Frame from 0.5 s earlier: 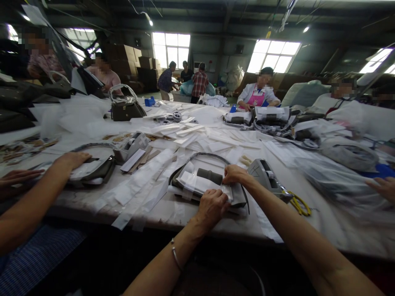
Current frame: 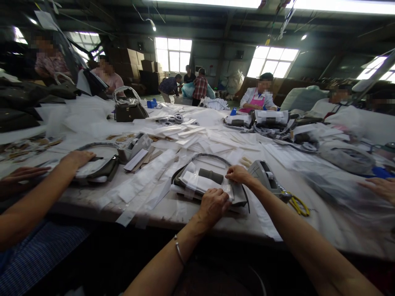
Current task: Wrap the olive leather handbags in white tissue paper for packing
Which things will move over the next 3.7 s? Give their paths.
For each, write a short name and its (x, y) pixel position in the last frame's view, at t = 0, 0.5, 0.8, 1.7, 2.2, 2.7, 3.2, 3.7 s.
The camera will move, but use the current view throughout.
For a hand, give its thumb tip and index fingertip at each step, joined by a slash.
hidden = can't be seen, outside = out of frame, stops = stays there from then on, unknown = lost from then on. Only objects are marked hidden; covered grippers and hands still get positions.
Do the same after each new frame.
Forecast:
olive handbag wrapped in white tissue: (209, 183) (206, 182) (208, 182) (206, 192) (206, 178) stops
left hand: (229, 202)/(226, 202) (227, 200)/(227, 197) (200, 180)/(199, 176) (206, 197)/(203, 182) (175, 184)/(179, 179) (171, 175)/(174, 170) (175, 174)/(174, 171) (182, 170)/(183, 171)
right hand: (227, 176)/(227, 178) (215, 170)/(220, 164) (210, 177)/(215, 170) (209, 199)/(210, 187) (210, 183)/(206, 177) (209, 170)/(209, 163) (211, 169)/(212, 164) (239, 149)/(242, 148)

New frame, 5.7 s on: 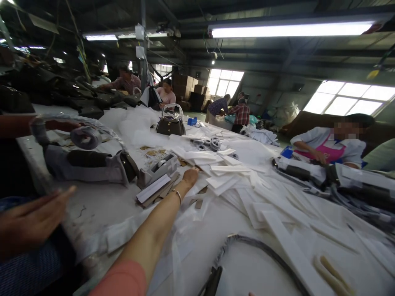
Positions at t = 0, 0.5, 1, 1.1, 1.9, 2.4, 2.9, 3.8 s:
small grey hang tag: hidden (201, 165) (199, 174) (209, 189) (239, 290) (226, 270) (230, 278) (235, 287)
left hand: (201, 176)/(198, 171) (204, 170)/(202, 166) (199, 168)/(197, 174) (208, 182)/(204, 186) (236, 268)/(225, 261) (225, 256)/(216, 254) (230, 263)/(220, 261) (231, 270)/(222, 269)

